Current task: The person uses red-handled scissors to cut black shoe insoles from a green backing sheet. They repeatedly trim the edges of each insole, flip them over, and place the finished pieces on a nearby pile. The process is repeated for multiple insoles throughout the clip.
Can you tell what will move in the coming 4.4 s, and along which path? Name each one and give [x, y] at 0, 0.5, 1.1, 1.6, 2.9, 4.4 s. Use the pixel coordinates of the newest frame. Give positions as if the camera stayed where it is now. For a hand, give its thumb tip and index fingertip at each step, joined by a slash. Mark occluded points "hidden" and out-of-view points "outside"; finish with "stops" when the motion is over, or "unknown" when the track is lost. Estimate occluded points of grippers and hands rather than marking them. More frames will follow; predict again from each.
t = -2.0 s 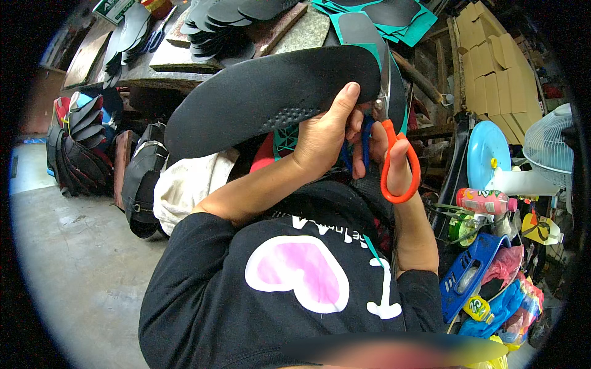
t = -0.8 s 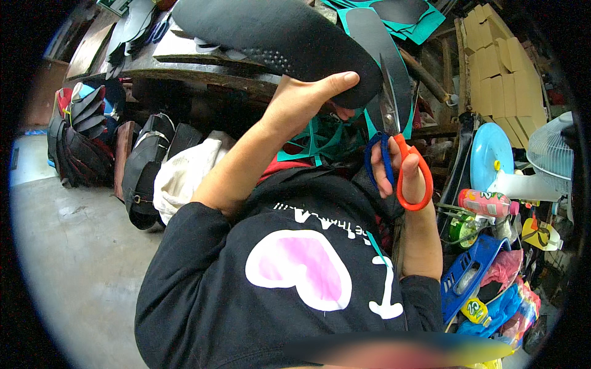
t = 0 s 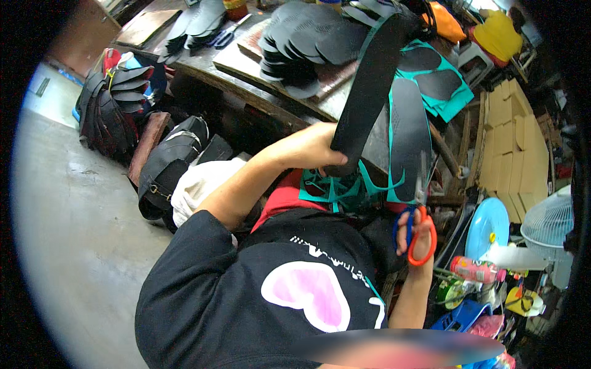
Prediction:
red and blue handled scissors: [418, 208] [446, 198] [439, 192] [467, 223] [400, 219] [413, 220]
black insole: [369, 92] [325, 20] [307, 27] stops
black insole with green backing: [409, 134] [409, 134] [382, 134] [389, 220] [382, 128] [390, 160]
left hand: [342, 164]/[349, 146] [303, 18]/outside [395, 196]/[406, 167] [383, 226]/[403, 196] [391, 151]/[373, 124] [391, 171]/[382, 140]
right hand: [430, 219]/[400, 221] [428, 198]/[432, 200] [418, 195]/[426, 196] [438, 250]/[446, 232] [415, 240]/[377, 230] [432, 238]/[379, 220]

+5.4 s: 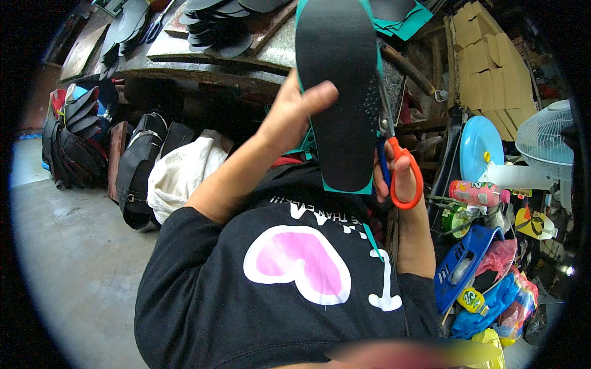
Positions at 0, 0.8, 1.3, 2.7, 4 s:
red and blue handled scissors: [392, 142] [399, 125] [404, 110] [408, 127] [384, 135]
black insole with green backing: [342, 92] [352, 108] [345, 105] [300, 113] [277, 42]
left hand: [338, 90]/[336, 63] [353, 94]/[336, 65] [349, 94]/[345, 66] [328, 84]/[326, 78] [306, 65]/[311, 47]
right hand: [410, 159]/[371, 164] [425, 144]/[361, 122] [431, 126]/[377, 132] [442, 139]/[385, 149] [398, 153]/[372, 153]

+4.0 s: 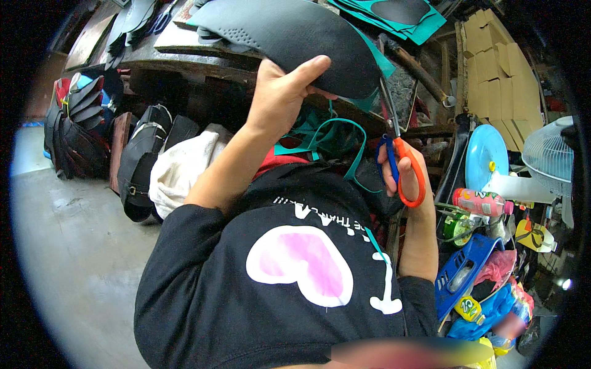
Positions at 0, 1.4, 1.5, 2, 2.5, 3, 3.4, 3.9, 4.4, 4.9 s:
red and blue handled scissors: [395, 141] [399, 147] [397, 148] [399, 147] [388, 144] [406, 134] [409, 117] [413, 108] [422, 99] [419, 117]
black insole with green backing: [291, 39] [329, 66] [333, 71] [339, 83] [335, 95] [364, 107] [365, 99] [372, 98] [354, 100] [313, 108]
left hand: [320, 64]/[326, 46] [347, 122]/[349, 97] [346, 124]/[350, 97] [342, 138]/[351, 116] [340, 76]/[331, 50] [373, 92]/[359, 60] [369, 61]/[366, 43] [385, 50]/[380, 47] [384, 49]/[379, 51] [361, 75]/[355, 73]
right hand: [409, 160]/[381, 158] [427, 164]/[375, 166] [426, 166]/[375, 168] [422, 169]/[375, 168] [406, 160]/[369, 159] [427, 149]/[372, 125] [429, 130]/[383, 124] [433, 126]/[381, 96] [451, 124]/[386, 112] [453, 136]/[394, 138]

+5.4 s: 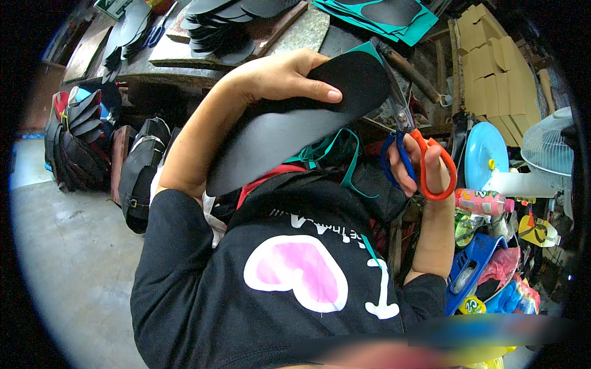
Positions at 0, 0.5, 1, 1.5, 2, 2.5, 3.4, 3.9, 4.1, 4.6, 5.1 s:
red and blue handled scissors: [411, 135] [400, 131] [393, 135] [396, 147] [397, 152] [381, 153] [410, 116] [426, 92] [445, 108] [423, 126] [429, 141]
black insole with green backing: [295, 125] [263, 66] [284, 83] [284, 50] [301, 50] [297, 50] outside stops
black insole with green backing: outside outside outside outside outside outside outside outside outside [346, 68] [348, 91]
black insole with green backing: [391, 11] [391, 11] [391, 11] [391, 11] [391, 11] [391, 11] [391, 11] [391, 11] [396, 8] [393, 87] [394, 106]
left hand: [334, 103]/[334, 92] [335, 104]/[347, 67] [343, 93]/[352, 95] [338, 86]/[335, 84] [343, 94]/[337, 89] [338, 103]/[334, 96] [270, 9]/outside [353, 21]/[378, 11] [363, 16]/[372, 15] [379, 133]/[384, 91] [302, 129]/[304, 100]
right hand: [444, 146]/[390, 160] [419, 151]/[380, 154] [421, 153]/[364, 152] [423, 164]/[381, 172] [421, 169]/[382, 174] [399, 162]/[371, 172] [408, 124]/[396, 132] [413, 95]/[406, 97] [435, 110]/[421, 111] [398, 139]/[410, 123] [403, 156]/[413, 138]

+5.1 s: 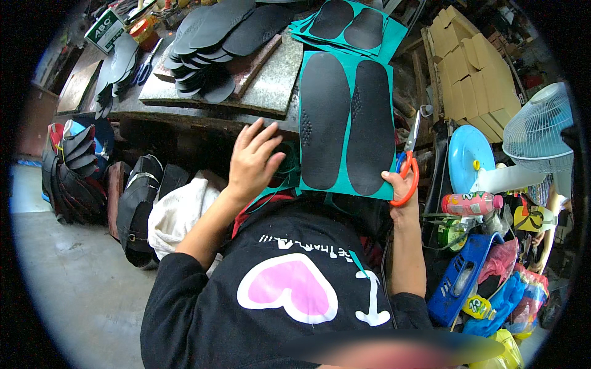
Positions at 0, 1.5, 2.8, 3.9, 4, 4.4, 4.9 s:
red and blue handled scissors: [408, 155] [385, 187] [360, 170] [364, 157] [365, 154] [372, 120] [350, 67]
black insole with green backing: [324, 120] [289, 71] [318, 96] [315, 127] [314, 125] [328, 121] [321, 106]
black insole with green backing: [371, 127] [343, 67] [369, 92] [363, 101] [362, 100] [373, 82] [350, 51]
left hand: [286, 160]/[284, 133] [283, 75]/[274, 63] [315, 109]/[310, 93] [307, 105]/[304, 96] [308, 103]/[308, 95] [324, 102]/[328, 99] [318, 85]/[325, 84]
right hand: [384, 174]/[393, 155] [390, 211]/[370, 193] [389, 173]/[343, 195] [380, 161]/[345, 171] [383, 158]/[349, 173] [385, 118]/[347, 131] [359, 61]/[335, 85]

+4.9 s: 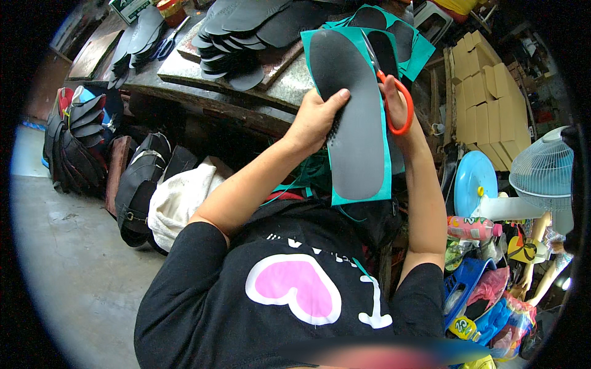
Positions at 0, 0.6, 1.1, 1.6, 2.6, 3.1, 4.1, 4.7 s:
red and blue handled scissors: [381, 78] [386, 116] [388, 174] [377, 189] [389, 189] [391, 185] [395, 174] [396, 161]
black insole with green backing: [351, 113] [332, 103] [316, 69] [328, 89] [353, 111] [353, 126] [353, 144] [354, 131]
black insole with green backing: [388, 65] [408, 133] stops
left hand: [349, 91]/[354, 91] [310, 68]/[329, 71] [345, 113]/[339, 93] [354, 127]/[348, 106] [364, 166]/[365, 136] [362, 145]/[355, 123] [351, 174]/[354, 153] [358, 117]/[352, 90]
right hand: [392, 75]/[362, 93] [362, 145]/[364, 117] [392, 192]/[369, 179] [403, 215]/[354, 206] [408, 208]/[360, 201] [411, 203]/[360, 179] [420, 195]/[363, 189] [416, 182]/[372, 178]

